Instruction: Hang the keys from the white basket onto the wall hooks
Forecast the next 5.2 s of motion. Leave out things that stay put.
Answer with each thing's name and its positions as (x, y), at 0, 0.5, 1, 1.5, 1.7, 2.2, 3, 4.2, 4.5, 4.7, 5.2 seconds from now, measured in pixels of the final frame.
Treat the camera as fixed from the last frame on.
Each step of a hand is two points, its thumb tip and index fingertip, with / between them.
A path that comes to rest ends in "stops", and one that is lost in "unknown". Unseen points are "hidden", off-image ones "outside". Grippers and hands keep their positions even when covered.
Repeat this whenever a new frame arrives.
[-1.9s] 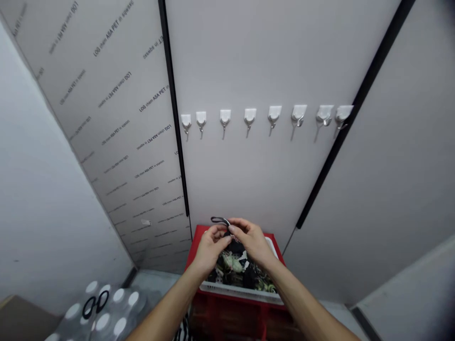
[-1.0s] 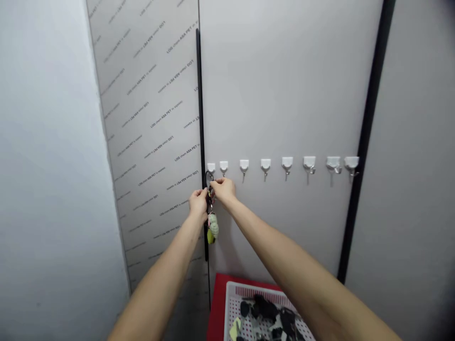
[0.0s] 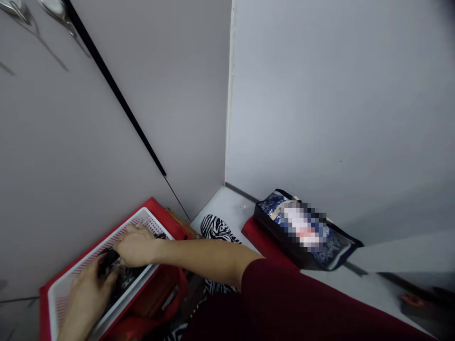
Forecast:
key bunch with brass charm: (98, 306) (98, 306) (98, 306) (98, 306) (98, 306) (98, 306) (98, 306) (98, 306) (98, 306) (116, 285) (115, 274)
left hand: (111, 264)/(110, 255) (89, 276)/(95, 266) (68, 282)/(73, 276) (76, 303)/(98, 287) (75, 293)/(83, 286) (62, 282)/(69, 279) (107, 287)/(108, 273) (56, 298)/(58, 285) (57, 296)/(62, 294) (70, 294)/(75, 285) (111, 294)/(117, 286)
right hand: (121, 263)/(120, 257) (122, 252)/(124, 249) (108, 261)/(104, 261) (111, 240)/(107, 238) (112, 244)/(105, 243) (102, 276)/(99, 269) (98, 261)/(100, 269) (56, 290)/(61, 297) (86, 271)/(91, 270) (141, 267)/(138, 265) (135, 269)/(136, 265)

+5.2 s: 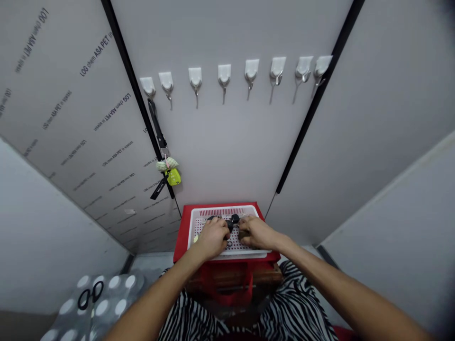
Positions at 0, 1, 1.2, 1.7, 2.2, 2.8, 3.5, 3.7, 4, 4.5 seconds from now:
key bunch with brass charm: (243, 234) (240, 236) (237, 224) (218, 198) (192, 158) (175, 126) (173, 129) stops
black car fob with braided strap: hidden hidden (243, 232) (243, 232) (243, 232) (243, 232) (236, 221) (236, 219) stops
left hand: (225, 241)/(229, 241) (228, 234)/(233, 225) (234, 222)/(238, 212) (215, 189)/(215, 190) (186, 134)/(185, 133) (158, 101)/(163, 100) (230, 227)/(231, 219) (230, 228)/(232, 220) (227, 227)/(230, 221) (222, 227)/(227, 222)
right hand: (243, 242)/(243, 239) (240, 224)/(241, 229) (236, 208)/(238, 212) (231, 183)/(230, 187) (193, 135)/(195, 140) (171, 103)/(170, 106) (240, 225)/(236, 220) (241, 223)/(235, 217) (244, 225)/(234, 216) (246, 220)/(237, 210)

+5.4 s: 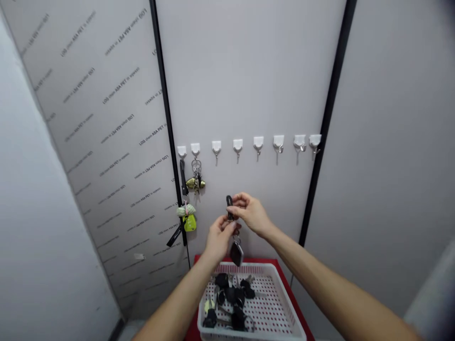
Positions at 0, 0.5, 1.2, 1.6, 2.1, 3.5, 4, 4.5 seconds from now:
black car fob with braided strap: (235, 237) (216, 188) stops
bunch of black-headed keys: hidden hidden hidden (237, 295) (236, 294) (238, 283) (241, 248) (241, 172)
left hand: (236, 223)/(235, 219) (217, 172)/(217, 173) (224, 251)/(227, 245) (232, 303)/(236, 290) (233, 301)/(233, 289) (236, 291)/(239, 276) (240, 257)/(241, 242) (241, 177)/(240, 168)
right hand: (228, 210)/(233, 203) (213, 159)/(217, 158) (234, 242)/(232, 239) (245, 305)/(237, 289) (245, 307)/(234, 285) (244, 292)/(244, 293) (247, 242)/(250, 247) (245, 161)/(243, 165)

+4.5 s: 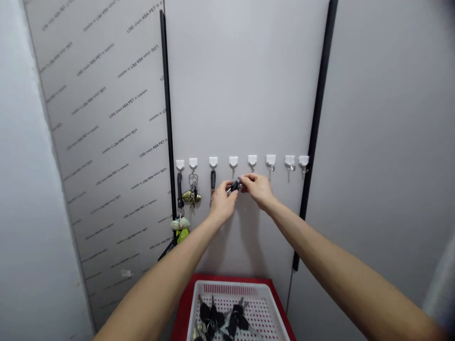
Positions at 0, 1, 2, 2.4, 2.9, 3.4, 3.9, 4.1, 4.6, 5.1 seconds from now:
bunch of black-headed keys: (238, 316) (235, 313) (233, 311) (234, 307) (235, 311) (227, 307) (233, 284) (234, 276) (245, 207) (253, 180)
left hand: (235, 192)/(234, 183) (227, 320)/(229, 304) (228, 304)/(231, 307) (230, 315)/(232, 302) (233, 315)/(235, 308) (226, 293)/(228, 301) (234, 298)/(236, 281) (233, 285)/(230, 276) (244, 221)/(243, 202) (250, 189)/(252, 178)
right hand: (239, 177)/(238, 181) (242, 321)/(235, 303) (238, 312)/(236, 317) (240, 311)/(236, 310) (242, 292)/(241, 298) (233, 315)/(230, 315) (238, 284)/(238, 289) (240, 271)/(241, 277) (248, 197)/(248, 201) (255, 172)/(252, 174)

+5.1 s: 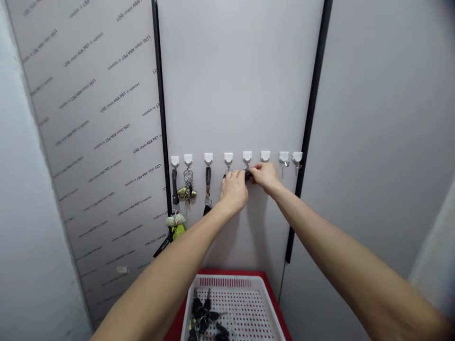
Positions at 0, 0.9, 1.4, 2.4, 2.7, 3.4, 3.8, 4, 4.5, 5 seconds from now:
bunch of black-headed keys: (203, 311) (218, 313) (228, 308) (227, 296) (226, 299) (224, 299) (228, 295) (241, 248) (261, 174) (264, 182)
left hand: (244, 185)/(247, 174) (211, 310)/(216, 305) (228, 295)/(227, 295) (228, 306)/(231, 297) (232, 309)/(231, 290) (231, 309)/(231, 298) (230, 304)/(233, 295) (230, 260)/(233, 255) (251, 186)/(253, 185) (226, 271)/(229, 266)
right hand: (250, 169)/(247, 171) (229, 319)/(219, 311) (233, 307)/(227, 306) (235, 282)/(234, 284) (232, 292)/(233, 291) (231, 296)/(232, 296) (236, 278)/(238, 280) (247, 236)/(249, 237) (270, 165)/(272, 166) (259, 230)/(256, 222)

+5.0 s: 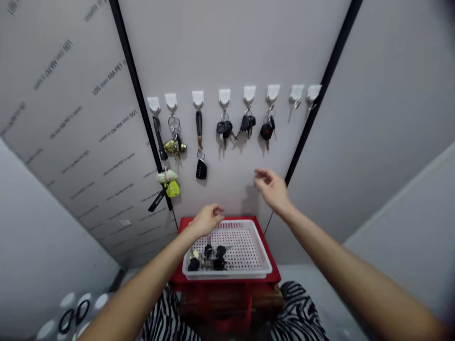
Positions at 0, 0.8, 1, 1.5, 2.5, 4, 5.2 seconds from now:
bunch of black-headed keys: (215, 251) (216, 251) (216, 251) (224, 239) (286, 127) stops
black keys with pale yellow tag: (207, 264) (207, 264) (207, 264) (207, 264) (207, 264) (225, 243) (310, 133)
left hand: (221, 218)/(224, 214) (213, 247)/(215, 247) (217, 243)/(217, 244) (226, 245)/(228, 237) (290, 137)/(285, 120) (227, 254)/(231, 232) (313, 142)/(308, 142)
right hand: (256, 181)/(252, 174) (221, 252)/(217, 248) (220, 247)/(217, 248) (225, 227)/(226, 231) (298, 110)/(300, 114) (232, 242)/(224, 238) (311, 122)/(311, 119)

